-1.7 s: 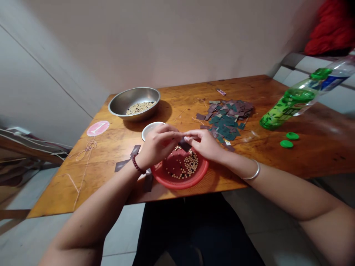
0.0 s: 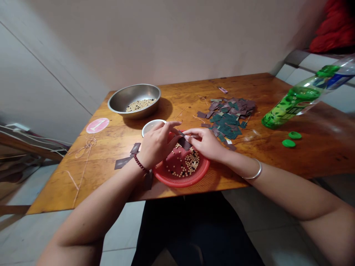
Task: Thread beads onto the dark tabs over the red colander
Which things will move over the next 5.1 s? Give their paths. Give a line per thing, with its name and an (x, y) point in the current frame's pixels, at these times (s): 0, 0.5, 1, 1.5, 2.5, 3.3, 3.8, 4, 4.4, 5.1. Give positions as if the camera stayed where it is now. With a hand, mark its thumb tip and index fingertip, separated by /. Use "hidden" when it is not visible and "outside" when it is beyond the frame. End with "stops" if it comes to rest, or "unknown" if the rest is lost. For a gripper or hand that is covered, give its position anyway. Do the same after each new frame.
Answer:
left hand: (180, 136)/(179, 125) (180, 141)/(178, 134) (182, 142)/(179, 137) (181, 137)/(176, 132) (181, 138)/(179, 129) (179, 140)/(174, 138) (178, 140)/(173, 137) (176, 135)/(168, 132) (178, 138)/(173, 136) (158, 130)/(154, 127)

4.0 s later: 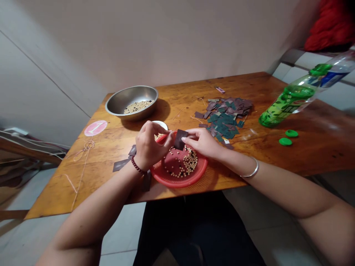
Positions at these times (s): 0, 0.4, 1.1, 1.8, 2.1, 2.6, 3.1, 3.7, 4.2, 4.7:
left hand: (173, 137)/(165, 134) (175, 140)/(170, 137) (156, 132)/(152, 129) (158, 134)/(155, 136) (164, 126)/(165, 125) (176, 140)/(182, 133) (176, 141)/(182, 134) (177, 140)/(179, 136) stops
right hand: (182, 140)/(176, 136) (182, 138)/(177, 139) (182, 138)/(180, 139) (182, 138)/(182, 141) (183, 137)/(181, 140) (182, 138)/(177, 139) (183, 135)/(181, 140) (182, 140)/(177, 143) stops

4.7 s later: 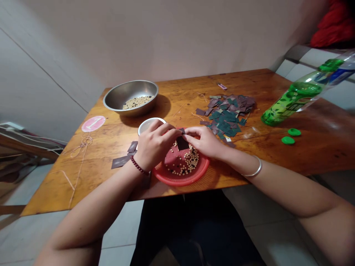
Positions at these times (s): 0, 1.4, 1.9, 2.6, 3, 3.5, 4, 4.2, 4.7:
left hand: (177, 136)/(180, 133) (180, 140)/(175, 136) (181, 140)/(179, 136) (179, 138)/(174, 133) (178, 137)/(172, 136) (178, 136)/(171, 138) (175, 133)/(170, 135) (177, 135)/(169, 137) (178, 138)/(172, 139)

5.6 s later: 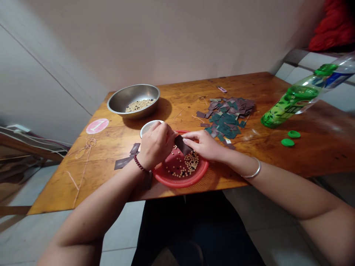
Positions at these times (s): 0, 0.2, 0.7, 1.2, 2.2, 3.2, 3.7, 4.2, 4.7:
left hand: (175, 135)/(170, 137) (178, 138)/(173, 139) (171, 131)/(166, 134) (162, 134)/(152, 126) (178, 139)/(178, 136) (179, 140)/(176, 134) (178, 137)/(173, 134) (178, 137)/(173, 134) (181, 140)/(176, 136)

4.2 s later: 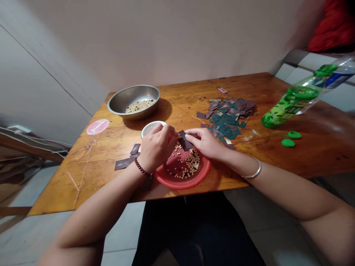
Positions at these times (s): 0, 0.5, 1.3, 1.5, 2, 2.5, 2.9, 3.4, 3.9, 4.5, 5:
right hand: (185, 137)/(178, 135) (185, 137)/(179, 136) (185, 137)/(178, 135) (185, 137)/(177, 135) (185, 137)/(178, 136) (185, 136)/(179, 135) (185, 137)/(179, 135) (185, 137)/(178, 135) (184, 137)/(179, 135) (184, 140)/(183, 145) (184, 139)/(182, 144)

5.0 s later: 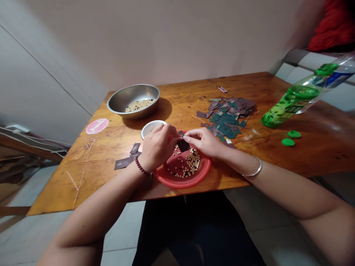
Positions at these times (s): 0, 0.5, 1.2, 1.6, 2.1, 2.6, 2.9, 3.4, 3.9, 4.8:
dark brown rectangular tab: (183, 143) (183, 142) (184, 136) stops
left hand: (180, 138)/(175, 135) (179, 136)/(174, 134) (182, 141)/(177, 138) (181, 140)/(175, 137) (181, 139)/(174, 136) (175, 134)/(170, 131) (174, 133)/(167, 130) (153, 130)/(146, 121) (154, 135)/(151, 131) (160, 134)/(159, 134)

